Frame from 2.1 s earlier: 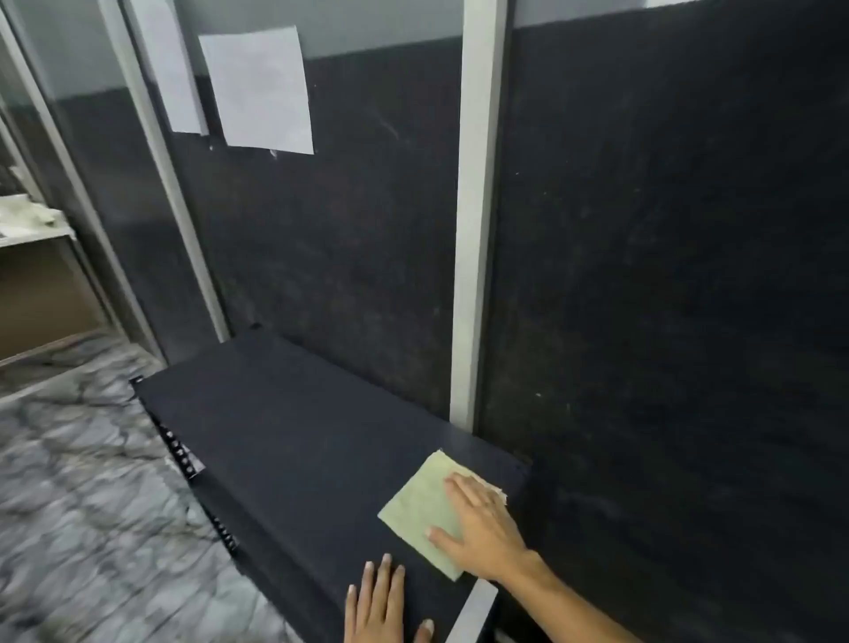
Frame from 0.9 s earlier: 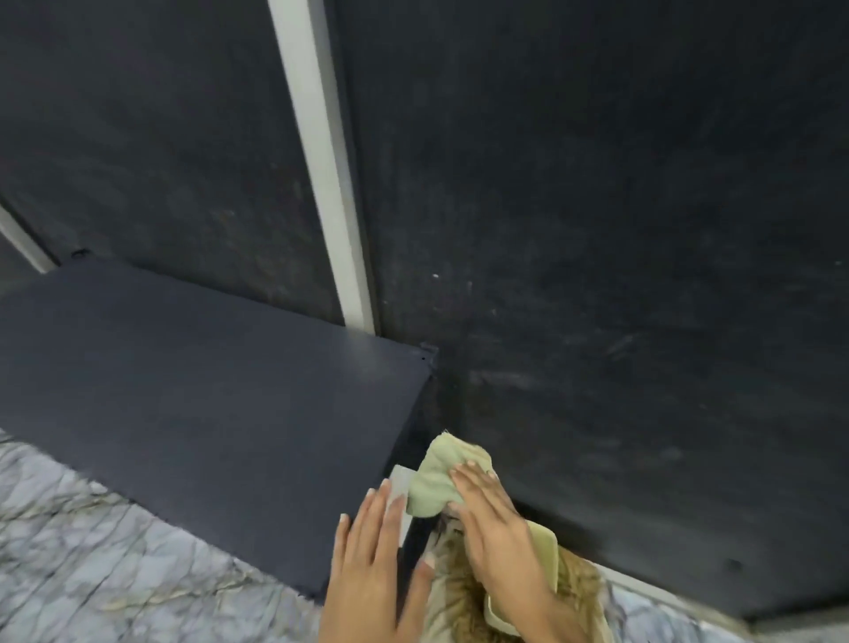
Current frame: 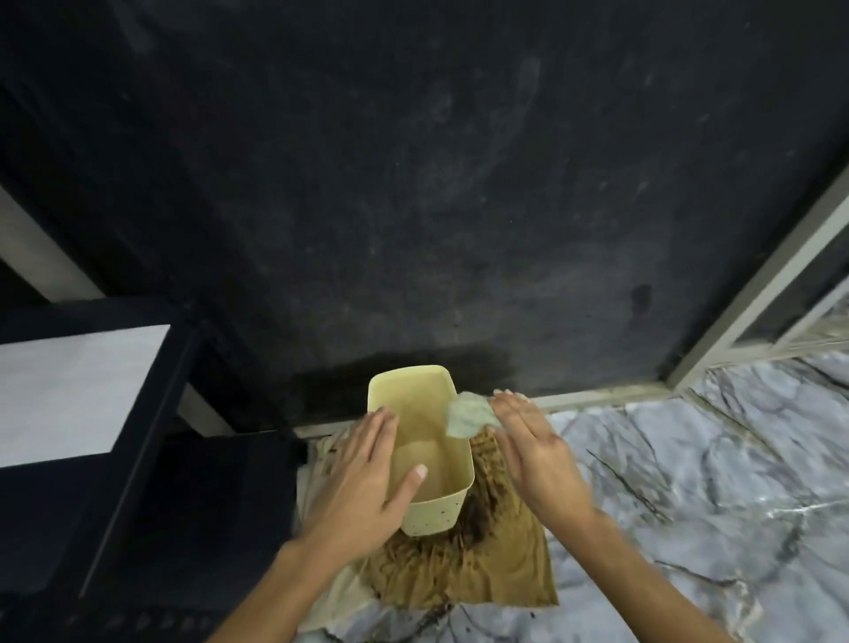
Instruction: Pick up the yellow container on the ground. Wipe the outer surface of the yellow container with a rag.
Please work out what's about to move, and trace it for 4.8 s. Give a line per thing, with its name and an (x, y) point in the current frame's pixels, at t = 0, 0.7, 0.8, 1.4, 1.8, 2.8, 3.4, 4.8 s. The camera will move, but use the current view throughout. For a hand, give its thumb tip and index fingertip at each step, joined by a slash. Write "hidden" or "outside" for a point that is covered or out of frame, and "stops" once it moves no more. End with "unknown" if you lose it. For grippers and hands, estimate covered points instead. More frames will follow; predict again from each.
light green rag: (472, 415) (536, 463) (538, 465) (519, 474) (402, 489) (455, 466) (426, 485) (470, 471)
yellow plastic container: (422, 448) (412, 442) (411, 440) (375, 482) (403, 500) (397, 496) (405, 492) (400, 499)
left hand: (420, 460)/(392, 403) (488, 458)/(471, 460) (477, 468)/(469, 462) (364, 509)/(370, 489) (379, 526)/(383, 503) (387, 529)/(384, 503) (389, 520)/(395, 495) (380, 415)/(380, 428)
right hand: (493, 427)/(491, 404) (553, 476)/(550, 463) (553, 481)/(554, 466) (518, 473)/(512, 495) (400, 487)/(398, 463) (447, 457)/(466, 434) (402, 486)/(420, 445) (472, 472)/(473, 450)

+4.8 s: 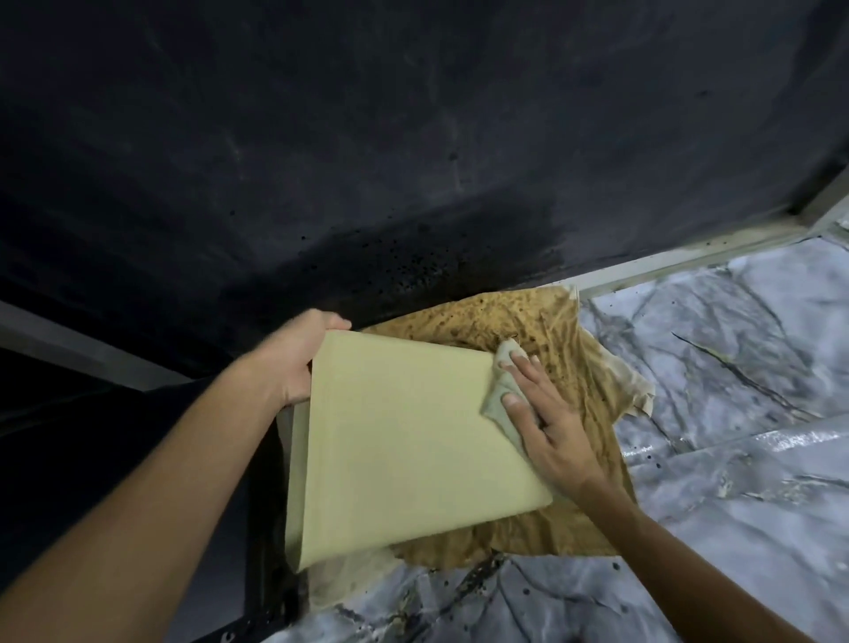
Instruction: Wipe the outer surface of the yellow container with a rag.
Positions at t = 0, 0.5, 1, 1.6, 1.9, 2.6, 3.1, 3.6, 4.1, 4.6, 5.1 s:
light green rag: (508, 395) (675, 400) (529, 427) (448, 417) (506, 412) (516, 395) (554, 387) (700, 416) (614, 430) (370, 421) (484, 377)
yellow plastic container: (411, 444) (432, 449) (403, 463) (410, 465) (411, 460) (419, 448) (434, 447) (415, 435) (405, 436) (425, 434) (408, 431)
left hand: (348, 333)/(348, 356) (365, 464)/(367, 448) (373, 511)/(364, 467) (365, 506)/(343, 433) (376, 491)/(345, 420) (372, 495)/(345, 415) (333, 372)/(361, 394) (339, 460)/(354, 408) (366, 483)/(353, 429) (386, 507)/(393, 456) (380, 511)/(368, 448)
right hand: (512, 397)/(508, 363) (714, 388)/(683, 378) (551, 394)/(504, 380) (398, 432)/(408, 353) (442, 408)/(500, 345) (496, 398)/(511, 340) (550, 394)/(544, 355) (740, 389)/(701, 432) (657, 400)/(601, 418) (328, 428)/(308, 380) (458, 376)/(466, 332)

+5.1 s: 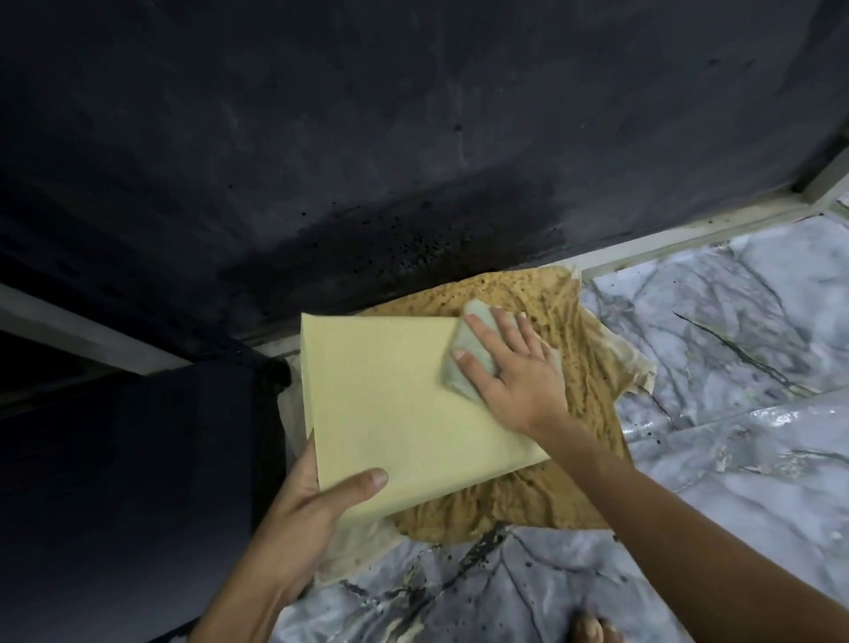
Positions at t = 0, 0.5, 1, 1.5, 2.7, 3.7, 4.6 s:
light green rag: (488, 355) (403, 395) (522, 370) (571, 384) (399, 377) (406, 371) (635, 354)
yellow plastic container: (414, 408) (433, 414) (427, 417) (439, 433) (468, 402) (466, 403) (430, 380)
left hand: (388, 487)/(375, 425) (409, 497)/(399, 437) (372, 408)/(374, 381) (356, 346)/(372, 355) (383, 454)/(385, 424) (386, 451)/(381, 402) (383, 434)/(397, 351)
right hand: (462, 354)/(470, 312) (357, 398)/(347, 345) (524, 372)/(521, 335) (593, 365)/(574, 336) (341, 388)/(326, 345) (340, 396)/(332, 335) (639, 354)/(630, 328)

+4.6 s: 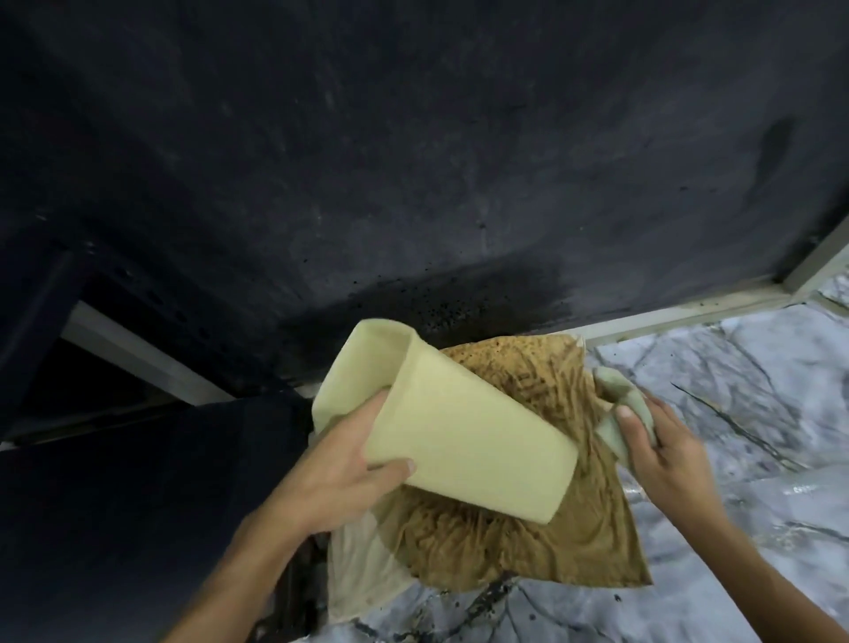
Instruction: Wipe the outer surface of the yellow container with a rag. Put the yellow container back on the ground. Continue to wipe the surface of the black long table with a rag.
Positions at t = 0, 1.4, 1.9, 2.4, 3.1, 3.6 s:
light green rag: (624, 414) (484, 295) hidden hidden hidden hidden
yellow plastic container: (444, 427) (439, 354) stops
left hand: (412, 462)/(426, 396) (301, 419)/(267, 299) unknown
right hand: (624, 413)/(621, 391) (476, 298)/(466, 250) unknown

